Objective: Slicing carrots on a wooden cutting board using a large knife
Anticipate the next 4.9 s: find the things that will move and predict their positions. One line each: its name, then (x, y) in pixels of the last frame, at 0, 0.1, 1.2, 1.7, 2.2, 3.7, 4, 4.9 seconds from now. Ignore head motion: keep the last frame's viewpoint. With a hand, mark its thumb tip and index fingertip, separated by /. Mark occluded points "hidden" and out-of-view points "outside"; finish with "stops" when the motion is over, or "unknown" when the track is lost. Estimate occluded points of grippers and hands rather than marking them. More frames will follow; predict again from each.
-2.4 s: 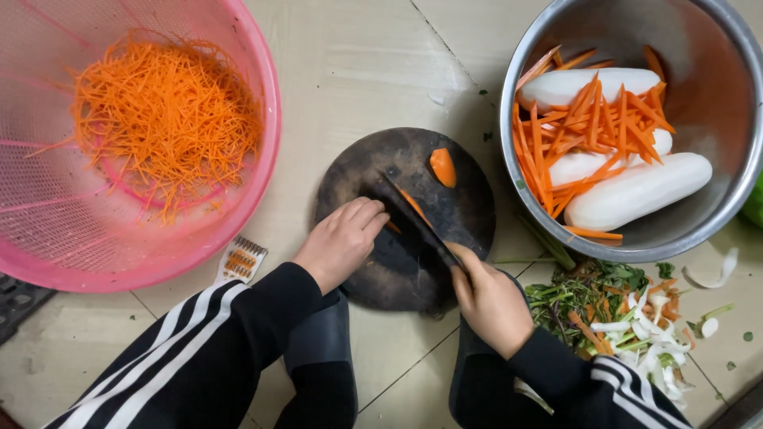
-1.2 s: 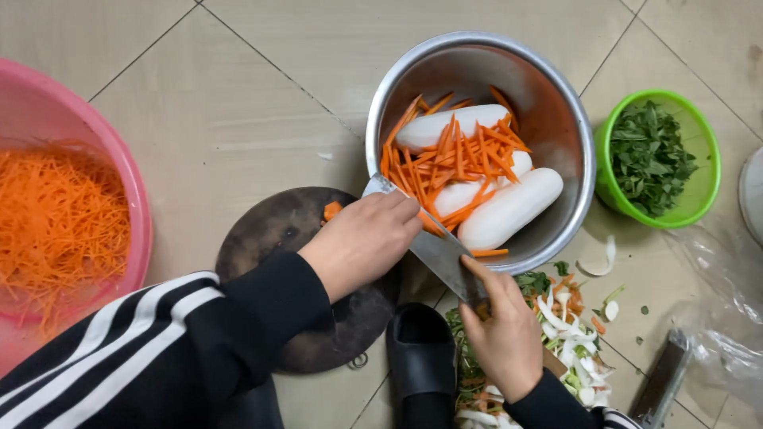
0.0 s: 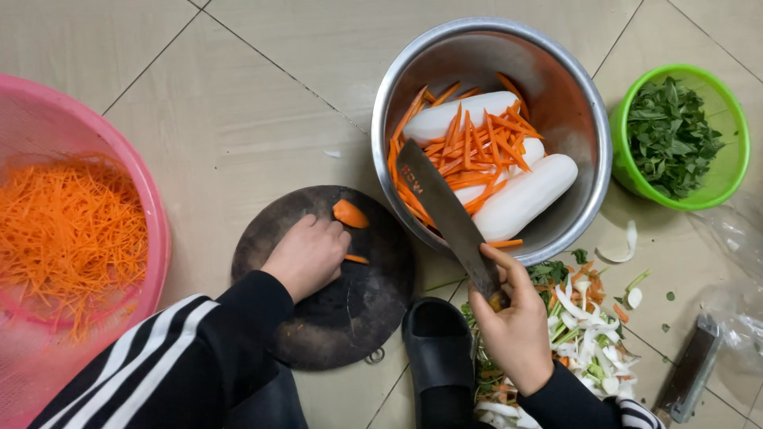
large knife with wooden handle: (453, 223) (466, 214) (398, 238) (358, 257) (351, 268) (340, 257) (343, 268) (352, 273)
small carrot end piece: (349, 213) (350, 210) (338, 239) (318, 250) (322, 251) (324, 260) (320, 257) (329, 250)
left hand: (337, 253)/(337, 242) (355, 241)/(352, 232) (324, 238)/(327, 230) (308, 273)/(315, 256) (313, 265)/(313, 254) (302, 272)/(312, 254) (298, 275)/(304, 261) (292, 266)/(295, 249)
right hand: (475, 295)/(483, 249) (480, 289)/(496, 245) (428, 308)/(429, 262) (392, 300)/(384, 269) (391, 297)/(376, 277) (379, 289)/(372, 271) (385, 295)/(373, 280) (386, 310)/(374, 284)

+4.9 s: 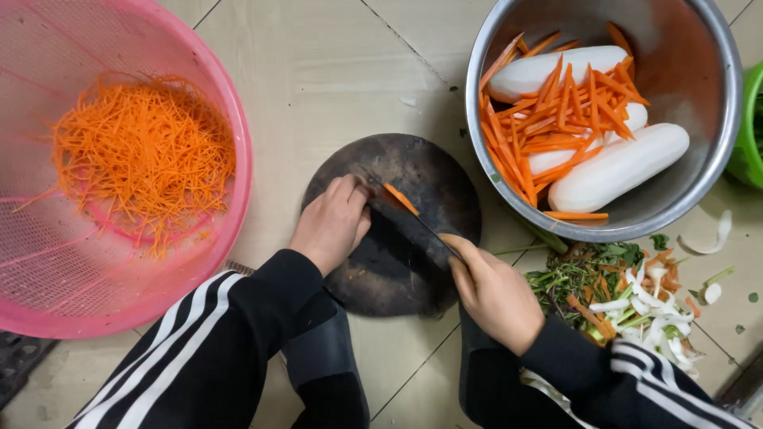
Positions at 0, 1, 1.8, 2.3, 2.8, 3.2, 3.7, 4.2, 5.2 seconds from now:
large knife with wooden handle: (423, 225) (553, 221) (716, 216) (725, 217) (713, 220) (717, 219) outside (678, 263) (384, 237)
whole peeled carrot: hidden hidden hidden hidden (507, 134) (528, 129) (578, 119) (343, 255) (359, 247)
left hand: (362, 210)/(366, 193) (541, 204)/(585, 173) (549, 148)/(519, 103) (494, 125)/(488, 113) (506, 158)/(474, 148) (534, 152)/(488, 126) (572, 105)/(523, 140) (341, 282)/(347, 279) (376, 298)/(333, 253)
right hand: (455, 266)/(445, 239) (564, 280)/(572, 223) (675, 250)/(672, 236) (680, 255)/(683, 237) (667, 260)/(667, 249) (669, 262)/(671, 244) (705, 278)/(711, 267) (618, 325)/(634, 297) (405, 295)/(400, 262)

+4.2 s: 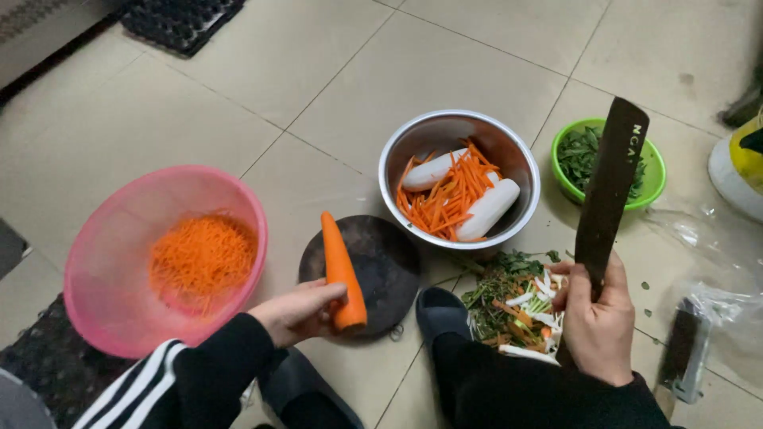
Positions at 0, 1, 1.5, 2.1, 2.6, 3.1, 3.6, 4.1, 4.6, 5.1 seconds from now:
large knife with wooden handle: (602, 209) (375, 256) (365, 270) (365, 281) (362, 278) (360, 282) (344, 257) (356, 281) (367, 286) (367, 286)
whole peeled carrot: (342, 274) (362, 272) (350, 265) (352, 270) (352, 269) (347, 272) (350, 282) stops
left hand: (344, 295)/(351, 295) (383, 311)/(343, 283) (367, 289)/(336, 253) (366, 293)/(337, 257) (366, 300)/(346, 264) (354, 300)/(335, 263) (364, 305)/(329, 257) (358, 301)/(333, 266) (363, 297)/(336, 266) (360, 299)/(340, 266)
right hand: (575, 274)/(582, 247) (402, 298)/(394, 273) (388, 309)/(377, 281) (396, 319)/(382, 291) (396, 321)/(383, 292) (392, 318)/(378, 291) (378, 296)/(366, 273) (392, 329)/(377, 295) (399, 336)/(394, 312) (398, 334)/(394, 310)

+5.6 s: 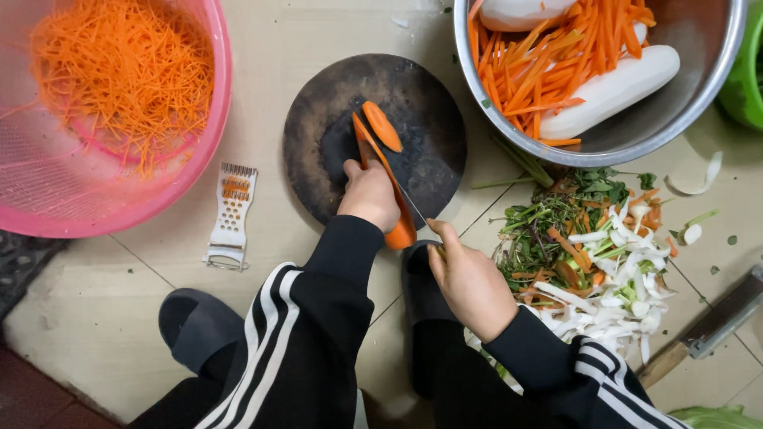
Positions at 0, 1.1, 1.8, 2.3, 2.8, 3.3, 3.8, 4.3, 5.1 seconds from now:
large knife with wooden handle: (403, 193) (384, 164) (398, 190) (404, 195) (392, 177) (383, 167) (402, 192) stops
whole peeled carrot: (386, 187) (395, 205) (393, 202) (397, 204) (396, 204) (400, 204) (401, 205) (401, 208) (398, 214)
left hand: (381, 209)/(374, 175) (391, 209)/(362, 151) (387, 206)/(356, 151) (390, 203)/(357, 152) (392, 205)/(358, 152) (400, 210)/(361, 160) (395, 210)/(377, 172) (395, 207)/(375, 174) (390, 211)/(368, 173)
right hand: (433, 252)/(429, 227) (421, 226)/(415, 203) (447, 254)/(432, 214) (444, 252)/(430, 216) (433, 234)/(422, 204) (428, 227)/(415, 193) (452, 252)/(435, 220) (449, 242)/(434, 216) (447, 251)/(431, 218)

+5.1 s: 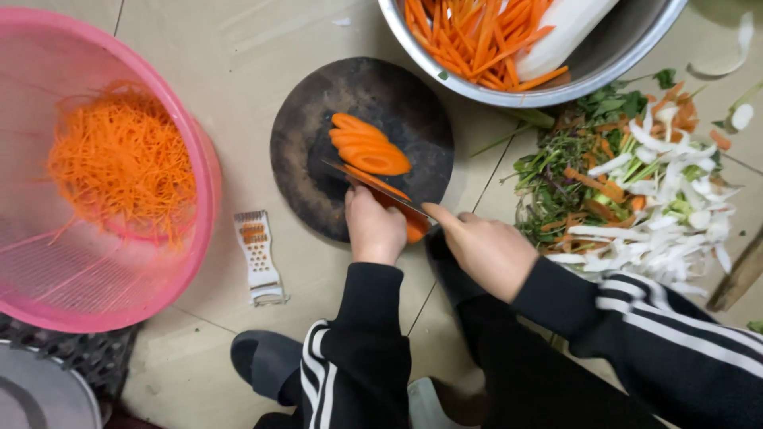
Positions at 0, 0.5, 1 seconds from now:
large knife with wooden handle: (387, 195) (400, 207) (387, 198)
right hand: (453, 236)/(429, 208) (473, 245)/(445, 221) (452, 231)/(431, 210)

